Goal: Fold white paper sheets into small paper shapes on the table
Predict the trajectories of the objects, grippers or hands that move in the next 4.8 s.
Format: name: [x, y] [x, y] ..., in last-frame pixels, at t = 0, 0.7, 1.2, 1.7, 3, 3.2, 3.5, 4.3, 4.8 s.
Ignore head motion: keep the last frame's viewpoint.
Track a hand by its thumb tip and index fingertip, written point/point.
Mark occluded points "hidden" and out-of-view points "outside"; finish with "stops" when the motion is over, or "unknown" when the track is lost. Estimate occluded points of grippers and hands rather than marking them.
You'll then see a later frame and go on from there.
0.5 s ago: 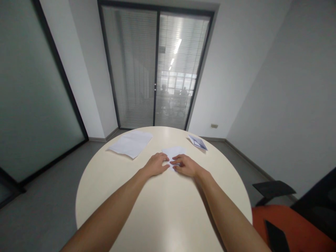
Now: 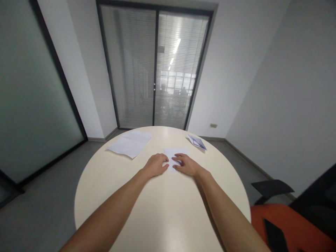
left hand: [168, 165]/[169, 162] [164, 161]/[168, 159] [164, 163]/[170, 162] [164, 163]/[170, 162] [170, 166]/[168, 162] [168, 165]/[167, 162] [166, 163]/[165, 161] [167, 162]/[162, 163] [160, 159]/[162, 157]
right hand: [174, 167]/[172, 159] [180, 162]/[178, 159] [185, 159]/[188, 157] [186, 160]/[187, 158] [179, 162]/[183, 162] [178, 164]/[182, 161] [180, 164]/[180, 161] [186, 160]/[182, 157] [185, 160]/[184, 161]

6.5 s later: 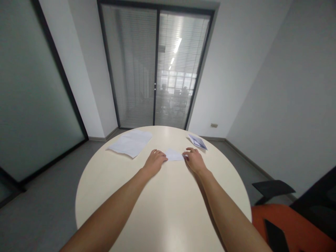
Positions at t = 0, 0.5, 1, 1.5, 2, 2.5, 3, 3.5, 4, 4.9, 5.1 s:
left hand: [162, 160]/[168, 161] [164, 162]/[169, 162] [166, 161]/[168, 162] [166, 160]/[168, 160] [166, 160]/[168, 160] [165, 160]/[168, 160] [166, 160]/[169, 160] [167, 160]/[168, 160] [167, 160]/[168, 160] [171, 156]/[169, 147] [172, 157]/[165, 142]
right hand: [187, 157]/[183, 155] [172, 162]/[168, 159] [175, 163]/[174, 155] [177, 161]/[177, 154] [176, 162]/[172, 158] [176, 161]/[172, 158] [175, 161]/[172, 159] [175, 161]/[171, 160] [178, 159]/[174, 158] [184, 151]/[180, 149] [184, 151]/[180, 148]

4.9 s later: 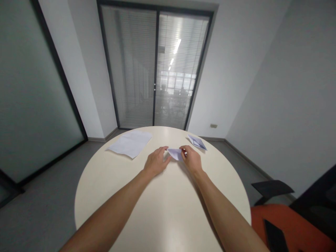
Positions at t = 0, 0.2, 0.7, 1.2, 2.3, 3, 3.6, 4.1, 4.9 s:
white folded paper: [175, 154] [176, 151] [172, 152] [172, 152] [172, 157] [171, 154] [170, 155] [170, 156] [170, 163]
left hand: [170, 156]/[168, 148] [171, 157]/[164, 142] [172, 157]/[161, 143] [172, 157]/[166, 144] [163, 155]/[168, 152] [163, 151]/[166, 150] [168, 159]/[171, 153] [167, 163]/[169, 163] [171, 169]/[172, 163]
right hand: [183, 152]/[179, 149] [183, 151]/[180, 149] [178, 152]/[176, 150] [178, 151]/[176, 149] [181, 153]/[177, 152] [175, 160]/[174, 149] [174, 158]/[170, 157] [172, 164]/[169, 163] [172, 163]/[170, 155]

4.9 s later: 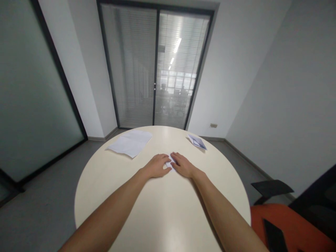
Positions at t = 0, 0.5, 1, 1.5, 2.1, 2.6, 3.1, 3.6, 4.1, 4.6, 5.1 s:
left hand: [171, 168]/[172, 163] [169, 165]/[171, 161] [169, 165]/[171, 161] [167, 162]/[167, 160] [165, 164]/[167, 162] [166, 163]/[166, 163] [166, 161]/[166, 161] [163, 159]/[165, 160] [162, 158]/[165, 158] [162, 159]/[166, 153] [163, 160]/[169, 159]
right hand: [171, 163]/[170, 155] [176, 159]/[175, 154] [174, 161]/[171, 155] [175, 162]/[170, 161] [174, 166]/[170, 165] [171, 169]/[169, 165] [173, 163]/[173, 166] [174, 162]/[174, 163] [178, 157]/[175, 158] [179, 159]/[175, 153] [177, 160]/[172, 158]

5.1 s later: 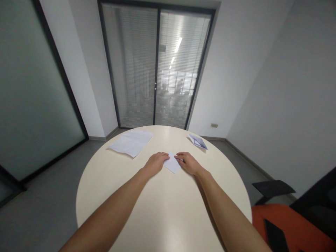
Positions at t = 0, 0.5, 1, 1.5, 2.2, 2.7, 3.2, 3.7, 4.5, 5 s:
white folded paper: [172, 164] [174, 165] [175, 167] [175, 167] [172, 154] [172, 151] [172, 158] stops
left hand: [164, 160]/[170, 159] [168, 161]/[169, 163] [168, 165]/[172, 163] [168, 166]/[172, 154] [165, 154]/[166, 152] [166, 152]/[166, 148] [161, 159]/[166, 159] [165, 165]/[167, 163] [166, 160]/[168, 161] [166, 159]/[165, 163]
right hand: [178, 160]/[173, 158] [181, 159]/[178, 158] [181, 158]/[181, 159] [178, 155]/[178, 153] [175, 159]/[178, 146] [179, 157]/[178, 152] [183, 161]/[176, 159] stops

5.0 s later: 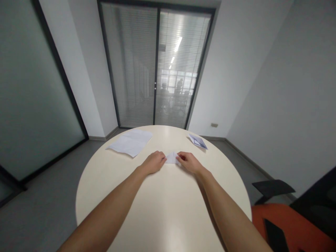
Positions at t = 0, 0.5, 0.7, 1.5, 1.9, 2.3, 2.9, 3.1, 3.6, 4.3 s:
left hand: [166, 159]/[165, 163] [165, 160]/[167, 159] [165, 161]/[168, 156] [165, 160]/[169, 157] [167, 161]/[170, 161] [168, 162]/[171, 161] [167, 160]/[168, 160] [167, 160]/[168, 159] [167, 159]/[168, 158] [165, 155]/[169, 153]
right hand: [176, 157]/[176, 159] [177, 158]/[175, 158] [177, 158]/[175, 158] [177, 160]/[172, 154] [173, 163]/[168, 157] [169, 165]/[170, 155] [174, 163]/[170, 157] [174, 162]/[172, 159] [175, 160]/[173, 158] [177, 155]/[174, 154]

